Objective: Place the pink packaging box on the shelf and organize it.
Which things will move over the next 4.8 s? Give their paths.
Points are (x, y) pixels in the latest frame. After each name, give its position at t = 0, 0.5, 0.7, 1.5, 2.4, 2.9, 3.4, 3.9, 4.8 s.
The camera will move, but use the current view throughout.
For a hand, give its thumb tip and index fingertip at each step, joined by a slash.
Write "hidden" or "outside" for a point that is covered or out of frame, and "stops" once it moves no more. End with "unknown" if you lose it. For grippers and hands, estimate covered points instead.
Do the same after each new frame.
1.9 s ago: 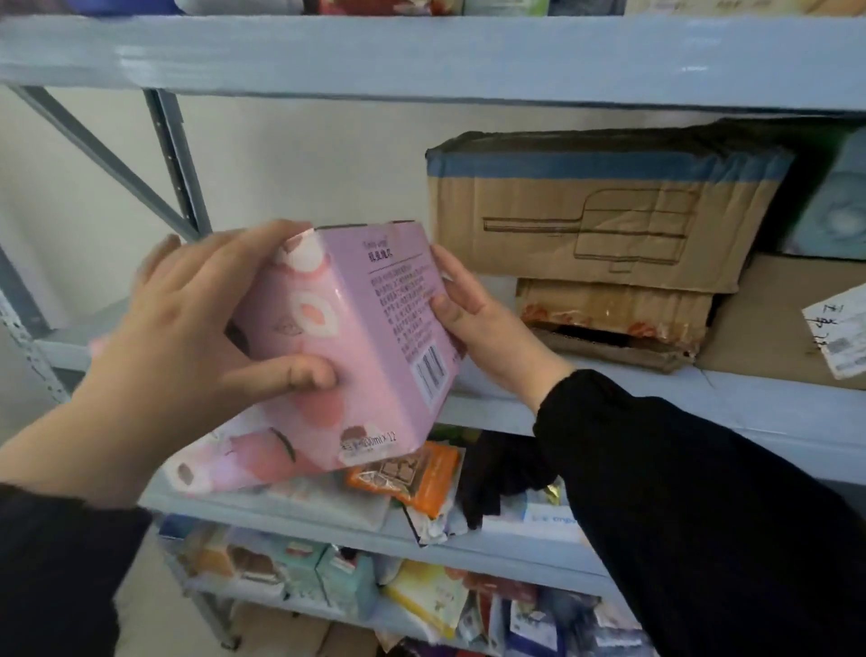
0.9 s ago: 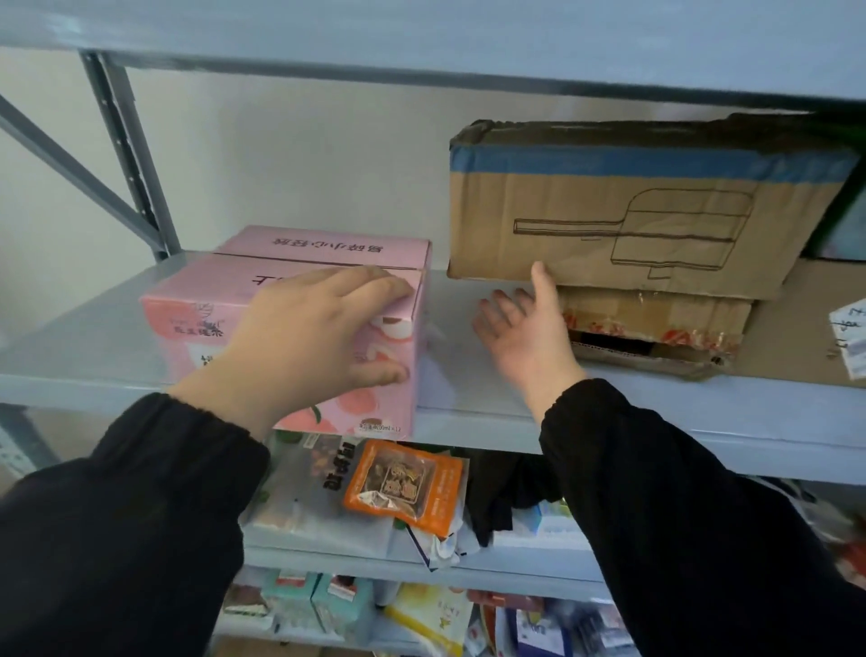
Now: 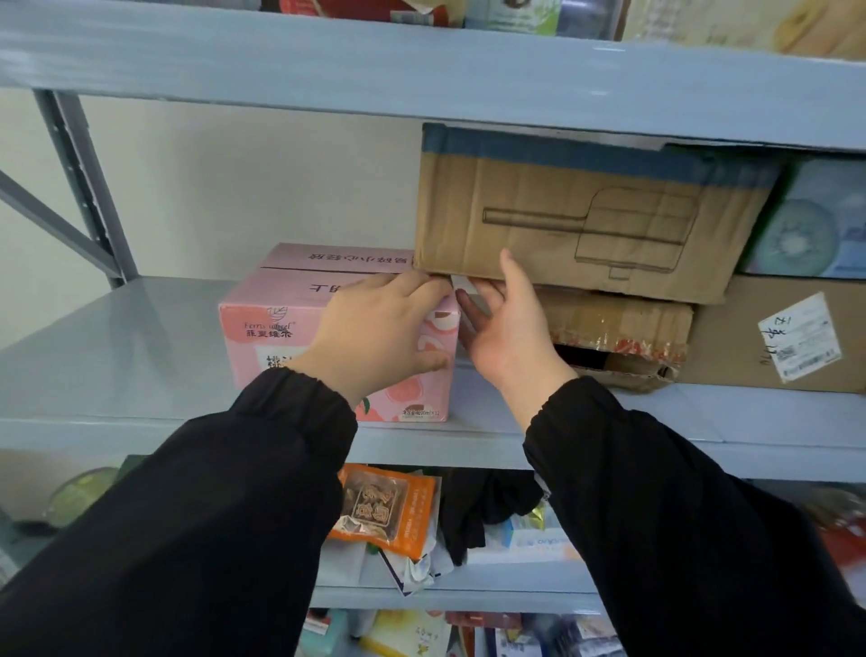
pink peach juice box: (338, 332) (368, 333) (384, 330) (432, 319) (351, 318) (158, 325) (203, 306) stops
cardboard box with blue tape stripe: (589, 217) (561, 214) (558, 214) (558, 218) (534, 219) (514, 232) (521, 211) (521, 201) (529, 232)
small torn cardboard box with white label: (616, 339) (616, 339) (616, 339) (616, 339) (616, 339) (616, 339) (566, 322) (550, 311) (307, 302)
left hand: (441, 364)/(436, 297) (303, 271)/(293, 243) (313, 283)/(322, 271) (363, 269)/(373, 261) (423, 326)/(385, 302) (195, 329)/(138, 305) (534, 378)/(560, 340) (519, 327)/(563, 262) (250, 312)/(263, 283)
right hand: (498, 250)/(465, 269) (627, 239)/(672, 171) (630, 243)/(667, 147) (657, 205)/(662, 161) (645, 208)/(659, 176) (620, 219)/(626, 175) (639, 194)/(645, 166) (621, 189)/(628, 156) (619, 225)/(613, 215)

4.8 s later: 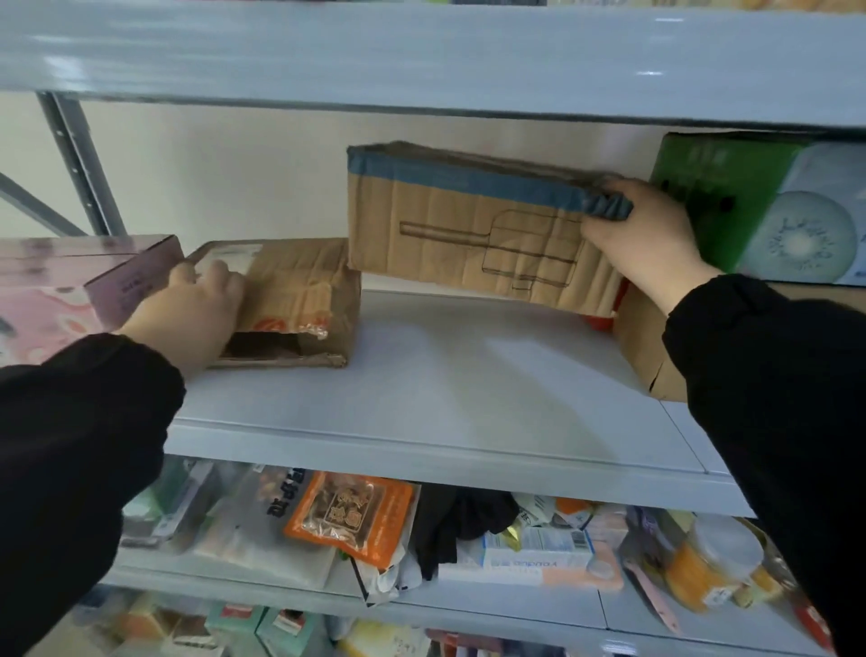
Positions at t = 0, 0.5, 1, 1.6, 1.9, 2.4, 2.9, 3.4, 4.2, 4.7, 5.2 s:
pink peach juice box: (74, 295) (74, 295) (74, 295) (74, 295) (74, 295) (74, 295) (74, 295) (74, 295) (74, 295) outside (130, 325)
cardboard box with blue tape stripe: (487, 230) (473, 294) (481, 259) stops
small torn cardboard box with white label: (271, 301) (256, 303) (256, 303) (256, 303) (256, 303) (264, 300) (405, 327) (533, 317) (538, 309) stops
left hand: (194, 310)/(213, 281) (449, 387)/(455, 321) (483, 341)/(470, 303) (467, 365)/(454, 337) (363, 397)/(373, 365) (202, 277)/(179, 283) (361, 300)/(355, 307) (505, 282)/(464, 304) outside outside (106, 331)/(78, 279)
right hand: (587, 223)/(585, 212) (534, 367)/(542, 302) (514, 342)/(535, 316) (522, 333)/(543, 314) (493, 350)/(523, 330) (501, 380)/(518, 354) (541, 337)/(554, 292) (602, 334)/(601, 283) (238, 420)/(281, 377) (28, 334)/(73, 255) (189, 337)/(236, 284)

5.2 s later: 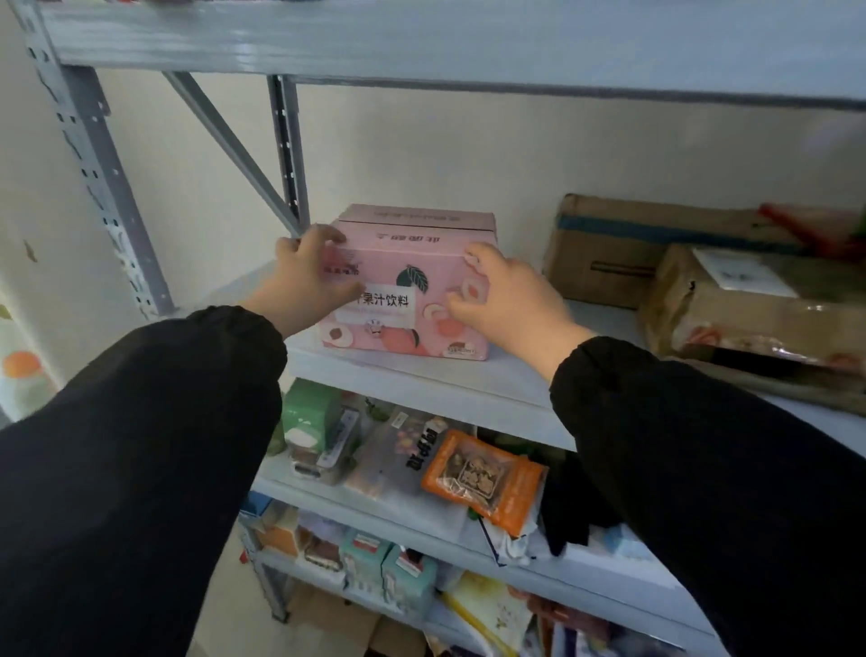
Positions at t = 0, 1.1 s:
pink peach juice box: (409, 282) (590, 295)
left hand: (359, 285)/(340, 240) (550, 322)/(545, 264)
right hand: (441, 298)/(465, 255) (699, 310)/(682, 264)

